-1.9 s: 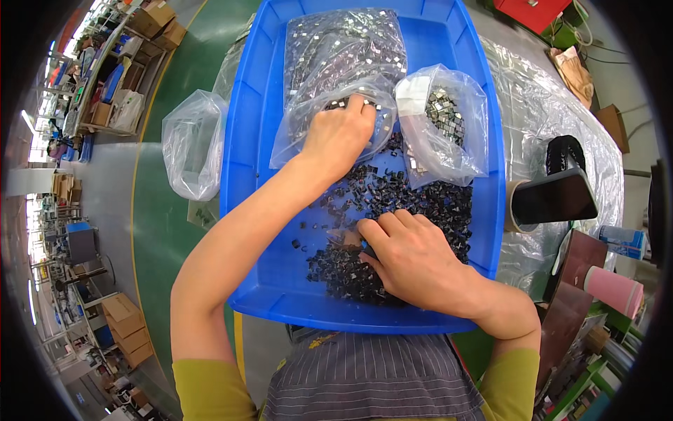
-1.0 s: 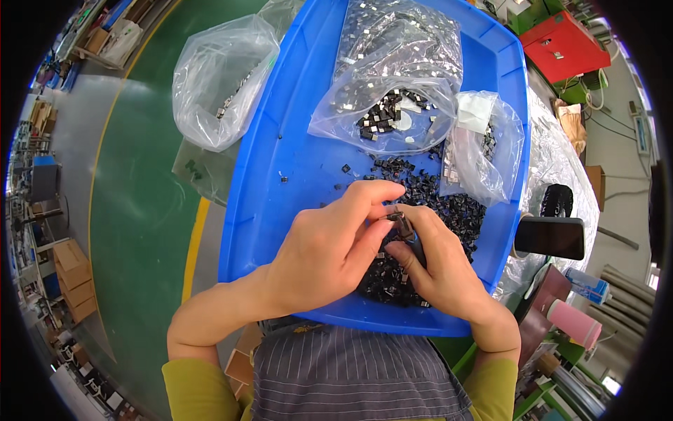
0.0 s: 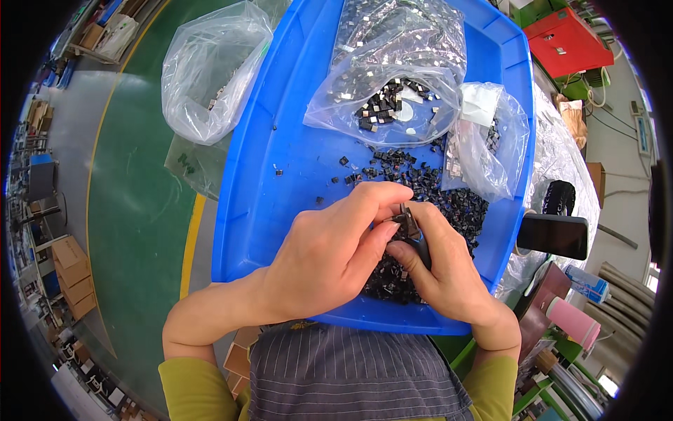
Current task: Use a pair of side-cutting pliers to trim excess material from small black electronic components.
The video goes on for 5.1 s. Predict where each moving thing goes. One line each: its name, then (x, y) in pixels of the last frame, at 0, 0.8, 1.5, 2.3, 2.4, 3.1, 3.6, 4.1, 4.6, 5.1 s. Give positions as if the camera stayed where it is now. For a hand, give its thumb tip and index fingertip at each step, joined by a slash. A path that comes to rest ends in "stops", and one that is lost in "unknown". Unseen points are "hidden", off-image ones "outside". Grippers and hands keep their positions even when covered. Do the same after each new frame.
side-cutting pliers with dark handles: (414, 234) (406, 244) (396, 250) (394, 242) (394, 243) (394, 242) (396, 245) (398, 248) (399, 250) (400, 255)
small black electronic component: (399, 219) (389, 226) (378, 227) (376, 218) (376, 219) (379, 218) (373, 224) (373, 231) (375, 234) (377, 236)
left hand: (385, 223)/(406, 183) (385, 231)/(404, 212) (368, 230)/(364, 206) (371, 220)/(364, 198) (370, 222)/(363, 203) (368, 220)/(365, 206) (367, 227)/(366, 217) (365, 230)/(365, 230) (367, 233)/(365, 230) (372, 237)/(365, 237)
right hand: (392, 248)/(395, 204) (384, 254)/(392, 233) (385, 268)/(382, 255) (383, 263)/(382, 247) (383, 263)/(384, 246) (381, 265)/(383, 247) (384, 266)/(384, 247) (387, 272)/(381, 248) (386, 278)/(379, 251) (390, 284)/(378, 257)

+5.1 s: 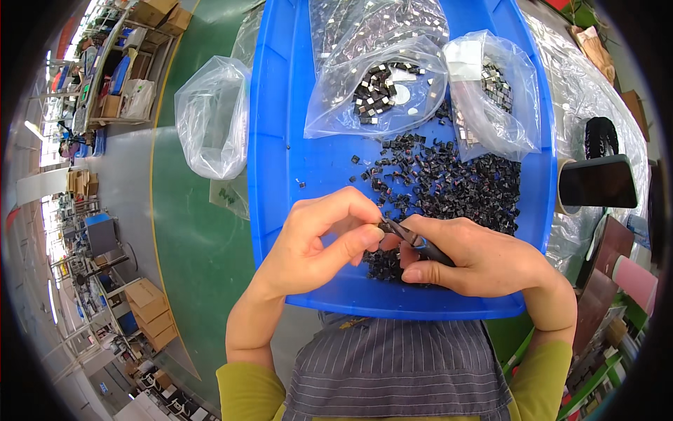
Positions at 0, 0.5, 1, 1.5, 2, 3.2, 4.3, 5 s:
side-cutting pliers with dark handles: (416, 241) (416, 241) (416, 228) (412, 232) (419, 217) (417, 223) (423, 210) (419, 215)
small black electronic component: (384, 226) (382, 226) (385, 214) (380, 221) (372, 206) (362, 221) (372, 203) (375, 209)
left hand: (377, 229)/(373, 229) (374, 228)/(371, 227) (371, 208)/(377, 197) (367, 200)/(392, 185) (363, 210)/(381, 188) (349, 206)/(376, 201) (363, 210)/(368, 182) (369, 216)/(376, 189)
right hand: (405, 272)/(397, 246) (404, 268)/(404, 246) (404, 257)/(406, 236) (400, 253)/(406, 233) (407, 235)/(406, 203) (447, 227)/(410, 186) (443, 223)/(415, 175) (441, 225)/(416, 178)

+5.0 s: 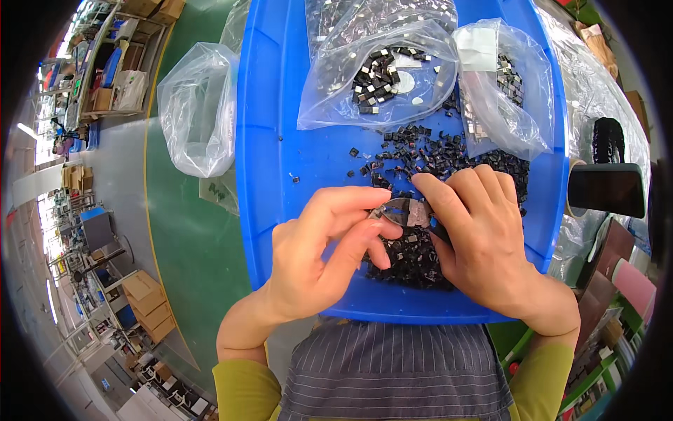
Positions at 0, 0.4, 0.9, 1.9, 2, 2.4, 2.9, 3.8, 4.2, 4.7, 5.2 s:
side-cutting pliers with dark handles: (424, 216) (422, 222) (422, 217) (422, 222) (422, 221) (422, 218) (427, 221) (424, 221) (420, 226) (418, 249) (418, 247)
left hand: (370, 221)/(379, 190) (371, 225)/(379, 194) (369, 224)/(379, 187) (367, 216)/(381, 191) (367, 215)/(381, 190) (370, 218)/(382, 191) (363, 209)/(376, 190) (365, 211)/(379, 194) (366, 216)/(384, 202) (364, 216)/(386, 210) (361, 212)/(384, 209)
right hand: (446, 226)/(422, 176) (443, 236)/(426, 201) (441, 229)/(423, 178) (427, 235)/(418, 202) (428, 233)/(418, 198) (439, 230)/(425, 187) (444, 230)/(427, 192) (447, 217)/(431, 189) (442, 229)/(430, 205) (409, 271)/(421, 248) (408, 270)/(420, 246)

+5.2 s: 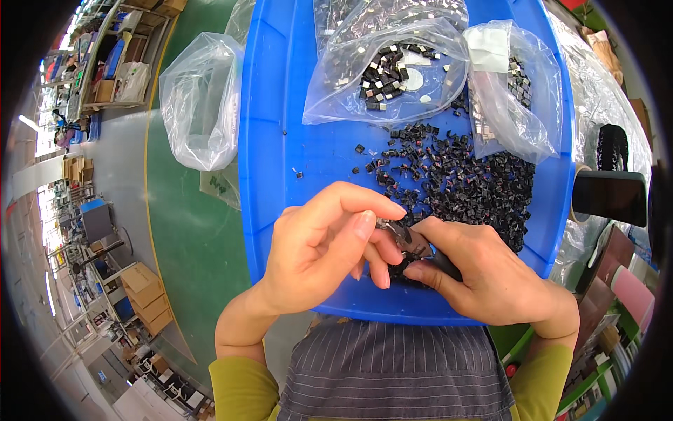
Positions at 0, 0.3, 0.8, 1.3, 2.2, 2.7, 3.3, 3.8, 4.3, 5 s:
side-cutting pliers with dark handles: (423, 248) (423, 251) (426, 251) (510, 175) (454, 194) (444, 213) (448, 215) (446, 216) (448, 217) (441, 229)
small black electronic component: hidden hidden hidden hidden (391, 181) (407, 193) (419, 205) (418, 203) (417, 204) (404, 223)
left hand: (368, 212)/(390, 209) (368, 212)/(388, 210) (370, 212)/(388, 204) (425, 266)/(431, 231) (370, 180)/(371, 164) (391, 210)/(390, 182) (404, 216)/(403, 191) (402, 214)/(403, 191) (404, 216)/(403, 191) (397, 226)/(406, 171)
right hand: (411, 271)/(425, 247) (411, 277)/(418, 251) (414, 278)/(421, 254) (468, 189)/(462, 158) (441, 206)/(440, 169) (425, 232)/(418, 185) (426, 228)/(420, 179) (427, 229)/(418, 183) (428, 233)/(425, 198) (419, 254)/(417, 241)

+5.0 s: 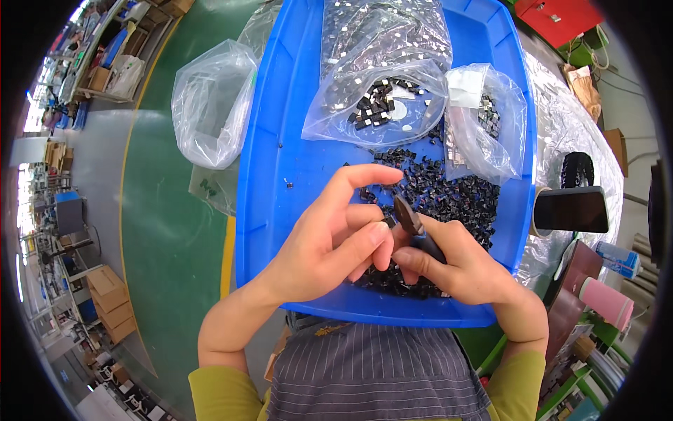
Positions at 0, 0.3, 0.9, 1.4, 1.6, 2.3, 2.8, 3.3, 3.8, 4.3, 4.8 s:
small black electronic component: (388, 222) (385, 218) (384, 209) (387, 215) (389, 216) (387, 216) (392, 231) (390, 228) (383, 222) stops
left hand: (383, 223)/(391, 181) (375, 222)/(375, 197) (372, 208)/(368, 193) (376, 218)/(367, 202) (378, 216)/(369, 203) (370, 217)/(379, 209) (381, 224)/(399, 195) (383, 230)/(395, 199) (375, 221)/(385, 186) stops
right hand: (398, 254)/(396, 245) (397, 261)/(396, 243) (397, 250)/(397, 228) (398, 255)/(394, 233) (396, 256)/(394, 234) (395, 259)/(394, 239) (396, 258)/(392, 239) (394, 262)/(389, 245) (396, 267)/(390, 256) (393, 265)/(392, 256) (392, 266)/(394, 250)

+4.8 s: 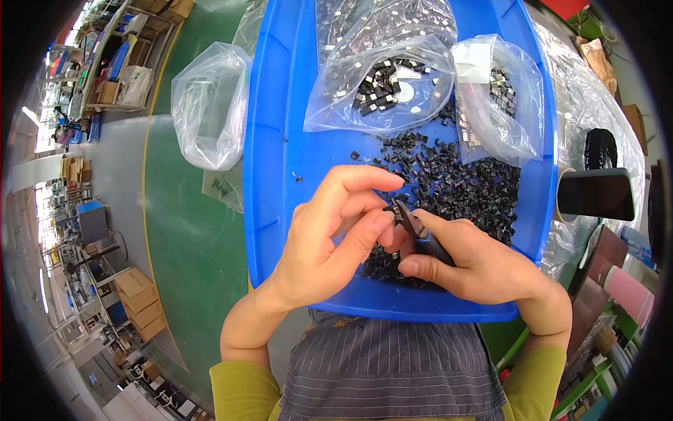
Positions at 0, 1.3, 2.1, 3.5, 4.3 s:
side-cutting pliers with dark handles: (421, 237) (440, 198) (421, 238) hidden hidden
small black electronic component: (392, 214) (392, 250) (384, 205) hidden (369, 219)
left hand: (383, 212)/(389, 176) (376, 232)/(382, 232) (369, 207)/(372, 191) (271, 154)/(264, 144) (347, 227)/(355, 212)
right hand: (402, 263)/(405, 244) (419, 226)/(409, 219) (407, 262)/(398, 243) unknown

